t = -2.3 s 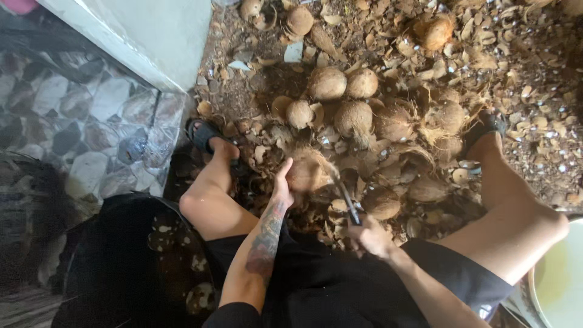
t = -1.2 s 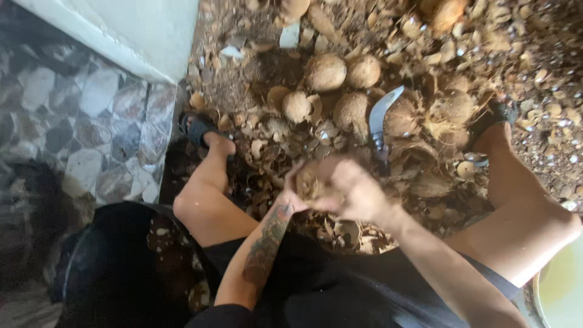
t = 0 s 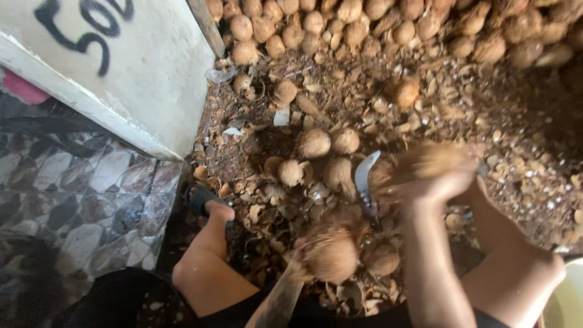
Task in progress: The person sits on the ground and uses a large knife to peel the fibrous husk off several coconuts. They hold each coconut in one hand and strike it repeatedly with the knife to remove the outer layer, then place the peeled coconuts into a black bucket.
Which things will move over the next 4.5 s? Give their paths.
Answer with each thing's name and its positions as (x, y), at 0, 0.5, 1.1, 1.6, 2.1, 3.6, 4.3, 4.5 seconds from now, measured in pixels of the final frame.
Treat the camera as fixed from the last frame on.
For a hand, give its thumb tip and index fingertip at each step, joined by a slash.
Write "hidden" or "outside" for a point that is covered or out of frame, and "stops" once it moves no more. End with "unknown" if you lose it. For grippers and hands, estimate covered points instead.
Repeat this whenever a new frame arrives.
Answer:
brown coconut: (331, 255) (338, 208) (326, 243) (321, 236) (328, 234) stops
tuft of coconut fibers: hidden hidden (344, 268) (409, 210) (375, 231) (399, 226) (403, 243) (380, 234)
left hand: (309, 241)/(326, 231) (304, 236)/(302, 229) (316, 215)/(321, 226) (307, 227)/(317, 229) (319, 222)/(314, 229) (314, 218)/(316, 219) (314, 217)/(317, 223) (324, 223)/(322, 225)
right hand: (458, 169)/(443, 171) (313, 239)/(318, 227) (328, 219)/(337, 250) (416, 190)/(414, 225) (311, 235)/(327, 238) (349, 230)/(352, 228) (348, 256)/(352, 247) (324, 251)/(327, 237)

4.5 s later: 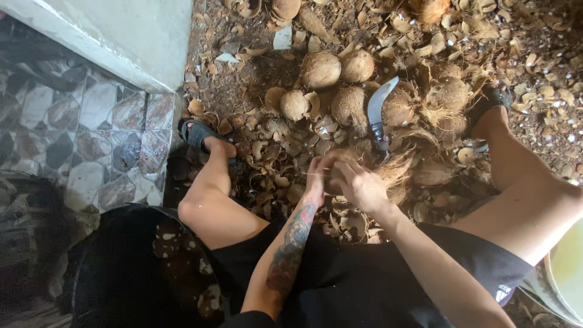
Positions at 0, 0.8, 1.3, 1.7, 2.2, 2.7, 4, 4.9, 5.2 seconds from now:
brown coconut: (339, 170) (336, 170) (343, 173) (336, 180) (337, 184) (333, 183) (300, 150) (308, 165) (315, 169)
large curved knife: (375, 111) (375, 111) (375, 111) (375, 111) (375, 111) (375, 111) (380, 110) (370, 179) (341, 198)
tuft of coconut fibers: (394, 170) (399, 178) (428, 180) (402, 167) (392, 184) hidden hidden hidden hidden
left hand: (332, 159)/(329, 162) (320, 158)/(324, 161) (338, 166)/(333, 161) (327, 166)/(335, 159) (317, 175)/(336, 167) (311, 170)/(329, 168) (272, 139)/(296, 133) (290, 156)/(309, 152) (295, 158)/(308, 160)
right hand: (333, 187)/(336, 173) (344, 193)/(351, 188) (386, 166)/(382, 163) (356, 178)/(351, 175) (392, 162)/(391, 158) (367, 169)/(366, 175) (371, 151)/(374, 146) (357, 242)/(363, 241) (358, 235)/(353, 233)

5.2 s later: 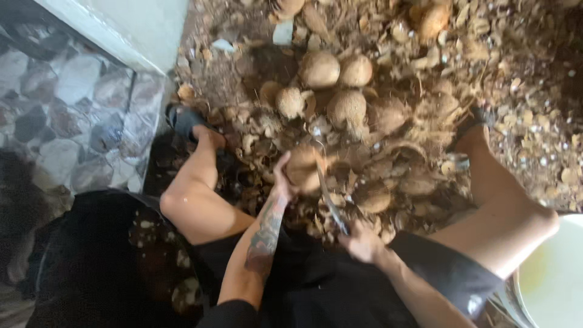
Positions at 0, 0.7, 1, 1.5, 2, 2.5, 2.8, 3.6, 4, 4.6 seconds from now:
large curved knife: (329, 200) (340, 215) (403, 273) (393, 186) (326, 194) (335, 194) (437, 219) (353, 197) (358, 184) (383, 191)
right hand: (343, 238)/(338, 235) (332, 244)/(339, 257) (345, 243)/(338, 249) (357, 241)/(360, 244) (334, 247)/(339, 245) (344, 237)/(346, 239) (358, 248)/(365, 257) (338, 240)/(345, 242) (346, 242)/(351, 240) (355, 239)/(360, 244)

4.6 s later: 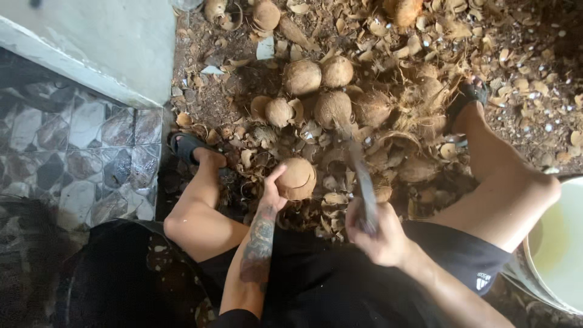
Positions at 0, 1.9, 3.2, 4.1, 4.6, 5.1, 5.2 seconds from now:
large curved knife: (362, 180) (330, 199) (350, 190) (421, 166) (373, 178) (330, 203) (343, 197)
right hand: (347, 232)/(352, 237) (334, 230)/(341, 238) (352, 226)/(357, 237) (362, 219)/(362, 226) (361, 218)/(362, 231) (336, 239)/(349, 256) (343, 232)/(349, 244)

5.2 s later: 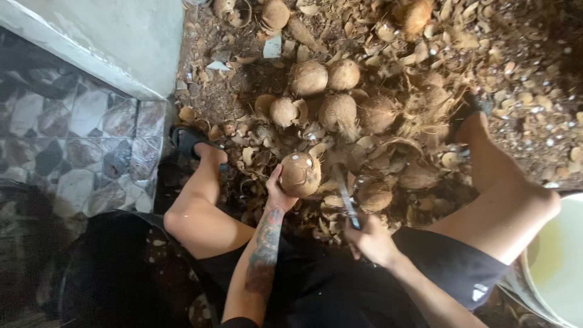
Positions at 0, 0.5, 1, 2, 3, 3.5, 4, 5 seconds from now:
large curved knife: (346, 199) (352, 199) (342, 196) (430, 200) (346, 187) (331, 198) (318, 195) (338, 183)
right hand: (344, 234)/(349, 246) (342, 225)/(344, 238) (348, 230)/(349, 235) (358, 228)/(371, 194) (346, 227)/(351, 240) (332, 236)/(338, 245) (336, 233)/(333, 227) (341, 228)/(346, 220)

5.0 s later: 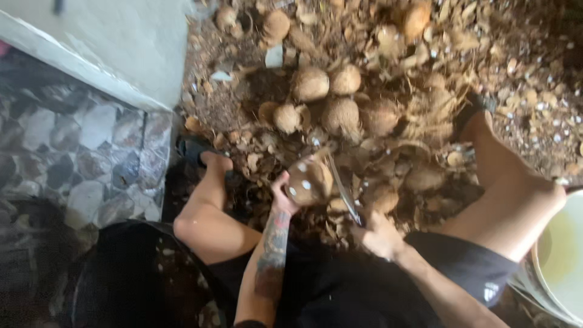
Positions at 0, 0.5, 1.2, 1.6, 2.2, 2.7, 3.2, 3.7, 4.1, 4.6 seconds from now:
large curved knife: (343, 191) (359, 213) (332, 205) (331, 213) (418, 290) (397, 226) (367, 194) (364, 189) (344, 210) (474, 279)
left hand: (292, 176)/(302, 177) (289, 177)/(306, 171) (299, 170)/(309, 171) (304, 190)/(312, 166) (296, 172)/(310, 171) (299, 174)/(314, 178) (288, 173)/(303, 170) (278, 167)/(295, 166) (299, 167)/(302, 172) (297, 175)/(311, 176)
right hand: (348, 236)/(353, 228) (349, 238)/(356, 243) (344, 253)/(347, 258) (328, 251)/(329, 249) (344, 260)/(352, 260) (360, 250)/(367, 217) (360, 236)/(364, 241) (358, 226)/(360, 243) (349, 243)/(356, 230) (364, 248)/(367, 248)

